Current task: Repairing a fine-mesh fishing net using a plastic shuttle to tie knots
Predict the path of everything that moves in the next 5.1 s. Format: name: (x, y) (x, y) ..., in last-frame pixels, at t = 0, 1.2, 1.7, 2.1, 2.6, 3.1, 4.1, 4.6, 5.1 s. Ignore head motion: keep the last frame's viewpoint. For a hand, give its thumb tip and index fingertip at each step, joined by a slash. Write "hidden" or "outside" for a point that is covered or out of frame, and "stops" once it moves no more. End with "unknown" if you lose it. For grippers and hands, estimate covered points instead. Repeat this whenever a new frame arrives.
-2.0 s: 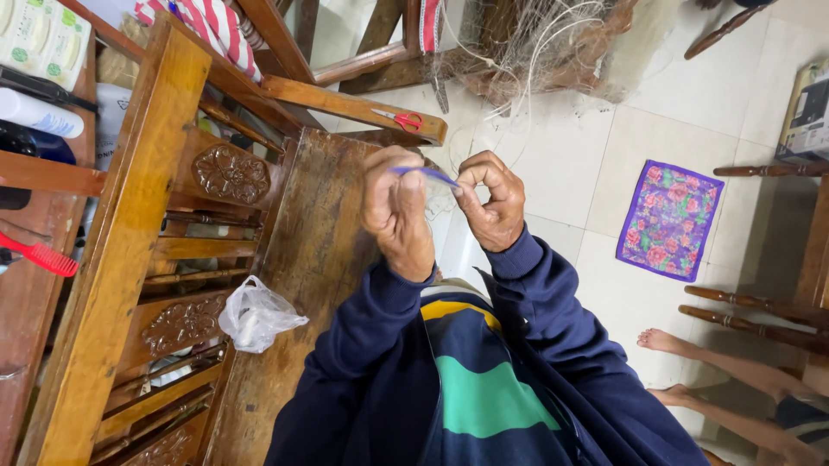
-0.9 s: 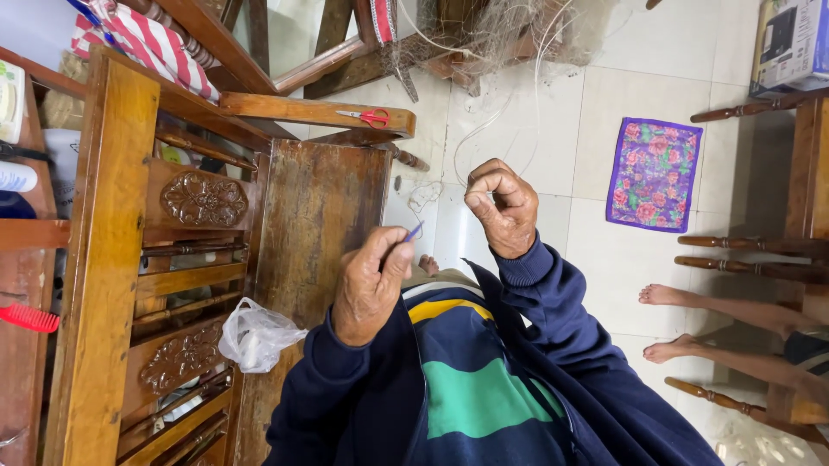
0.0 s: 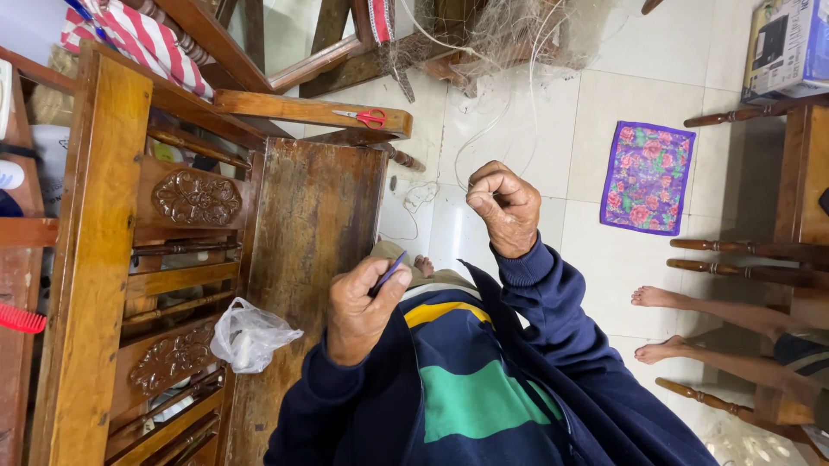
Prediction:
purple plastic netting shuttle: (387, 274) (372, 292) (384, 312) (424, 336) (455, 298) (481, 295) (489, 294) (486, 300) (318, 230)
fine-mesh fishing net with white cord: (503, 36) (509, 43) (516, 40) (516, 40) (523, 42) (520, 43) (506, 43) (512, 45) (518, 36)
left hand: (405, 272)/(404, 274) (388, 292)/(387, 292) (406, 312)/(402, 309) (444, 337)/(441, 328) (460, 297)/(466, 287) (492, 294)/(494, 287) (493, 295)/(497, 290) (492, 298)/(499, 294) (313, 219)/(331, 199)
right hand: (470, 195)/(472, 200) (485, 175)/(485, 183) (484, 172)/(485, 181) (484, 172)/(485, 180) (501, 179)/(498, 190) (498, 194)/(498, 204) (495, 195)/(492, 184) (494, 193)/(495, 191) (504, 182)/(507, 189)

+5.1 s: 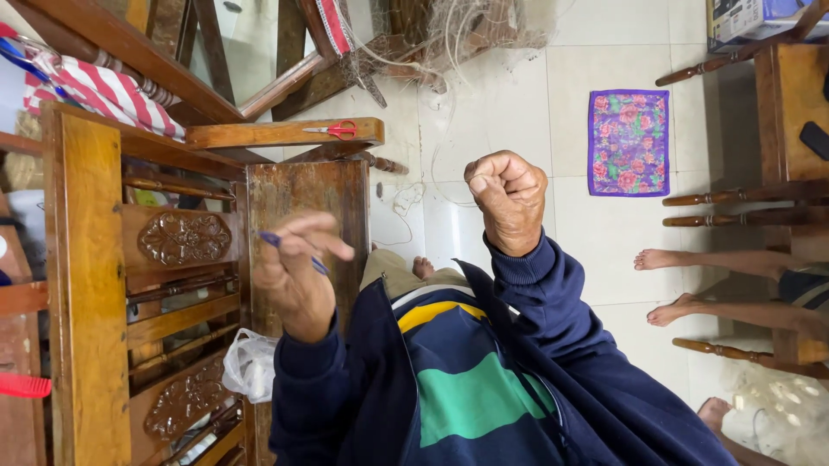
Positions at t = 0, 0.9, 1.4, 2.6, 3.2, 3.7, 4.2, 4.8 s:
purple plastic netting shuttle: (293, 252) (550, 191) hidden (527, 220) (547, 270) (526, 256) (512, 378) (474, 287)
fine-mesh fishing net with white cord: (453, 31) (493, 33) (515, 19) (492, 22) (489, 26) (481, 28) (465, 28) (460, 33)
left hand: (286, 243)/(301, 221) (511, 136)/(508, 177) (580, 162)/(546, 191) (536, 179)/(528, 185) (538, 193)/(537, 222) (504, 204)/(516, 235) (515, 358)/(517, 353) (463, 296)/(476, 299)
right hand: (469, 174)/(474, 180) (512, 190)/(519, 200) (535, 201)/(546, 221) (523, 235)/(531, 243) (521, 229)/(517, 223) (492, 226)/(484, 222) (459, 208)/(462, 212) (469, 183)/(470, 187)

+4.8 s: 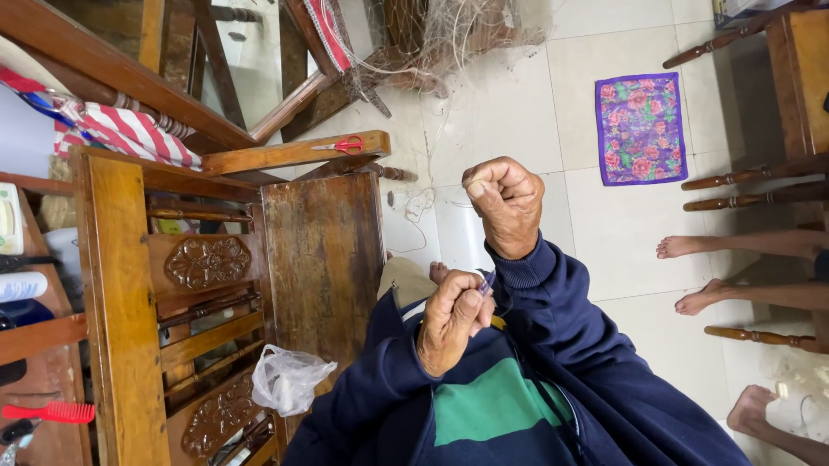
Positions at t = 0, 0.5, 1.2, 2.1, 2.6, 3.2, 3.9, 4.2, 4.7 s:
purple plastic netting shuttle: (484, 283) (432, 272) (414, 270) (391, 280) (415, 286) (416, 283) (419, 286) stops
fine-mesh fishing net with white cord: (451, 34) (448, 35) (428, 44) (414, 45) (420, 43) (427, 38) (430, 43) stops
left hand: (473, 294)/(487, 296) (447, 279)/(446, 261) (430, 270)/(438, 276) (412, 272)/(416, 282) (426, 282)/(428, 296) (429, 278)/(429, 290) stops
right hand: (471, 181)/(472, 185) (459, 181)/(461, 182) (442, 203)/(448, 210) (433, 206)/(441, 214) (431, 202)/(438, 208) (441, 192)/(444, 196) (441, 206)/(435, 192) (422, 213)/(425, 207) (435, 195)/(443, 198)

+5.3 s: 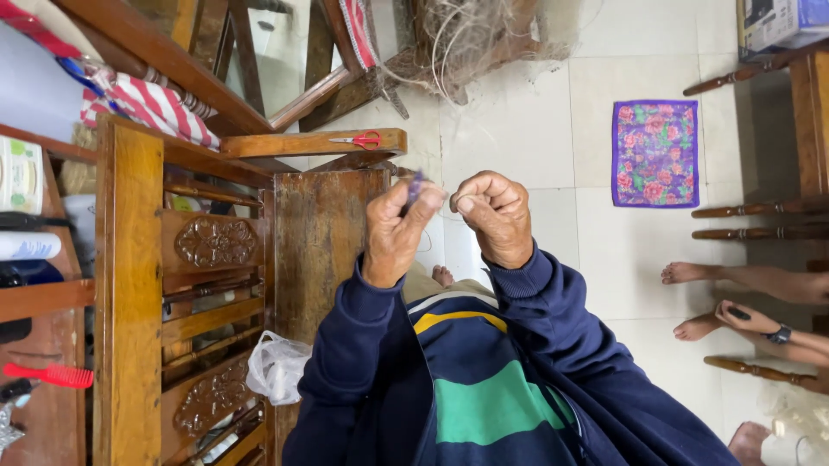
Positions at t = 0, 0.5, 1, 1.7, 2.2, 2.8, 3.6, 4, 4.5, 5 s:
purple plastic netting shuttle: (413, 192) (351, 199) (345, 186) (379, 181) (390, 173) (380, 178) (366, 185) (372, 185) (360, 172) (374, 176)
fine-mesh fishing net with white cord: (473, 39) (455, 53) (471, 48) (458, 48) (460, 52) (472, 47) (479, 47) (480, 46) (472, 43) (465, 37)
left hand: (430, 195)/(442, 194) (372, 193)/(384, 187) (361, 181)/(376, 175) (399, 184)/(411, 182) (411, 172)/(423, 177) (394, 180)/(407, 184) (378, 186)/(385, 188) (397, 195)/(400, 179) (381, 162)/(390, 157) (389, 163)/(396, 163)
right hand: (460, 199)/(458, 196) (474, 185)/(497, 127) (488, 196)/(476, 155) (529, 186)/(517, 146) (528, 179)/(521, 164) (518, 178)/(517, 169) (497, 188)/(496, 171) (506, 183)/(497, 164) (544, 162)/(535, 161) (579, 169)/(568, 166)

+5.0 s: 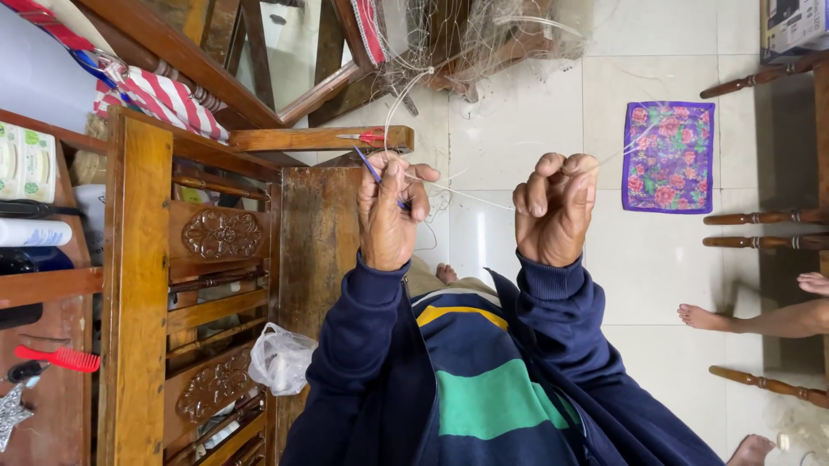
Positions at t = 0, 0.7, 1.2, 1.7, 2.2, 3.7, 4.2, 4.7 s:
purple plastic netting shuttle: (377, 177) (388, 181) (390, 190) (396, 190) (389, 196) (387, 190) (386, 185) (394, 191)
left hand: (393, 165)/(400, 165) (397, 165)/(411, 168) (396, 169)/(413, 175) (404, 173)/(419, 179) (397, 184)/(411, 190) (382, 165)/(395, 173) (390, 167)/(403, 176) (400, 171)/(413, 180)
right hand: (585, 176)/(574, 172) (542, 165)/(545, 169) (576, 182)/(567, 186) (574, 178)/(561, 175) (506, 156)/(508, 147) (521, 181)/(505, 174) (535, 185)/(530, 185) (553, 176)/(544, 182)

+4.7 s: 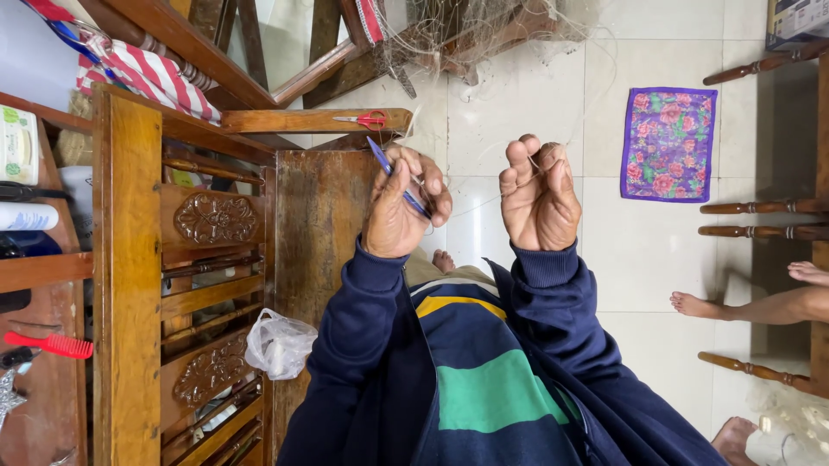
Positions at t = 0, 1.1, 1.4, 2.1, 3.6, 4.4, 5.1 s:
purple plastic netting shuttle: (395, 179) (402, 187) (401, 188) (407, 192) (426, 171) (440, 173) (340, 231)
left hand: (402, 158)/(414, 168) (402, 169)/(414, 180) (405, 169)/(418, 182) (413, 176)/(426, 189) (446, 162)/(456, 171) (464, 175)/(481, 169) (362, 228)/(383, 229)
right hand: (558, 165)/(549, 171) (481, 180)/(471, 155) (495, 180)/(488, 151) (495, 188)/(482, 183) (516, 196)/(515, 203) (549, 201)/(548, 208) (591, 167)/(586, 176)

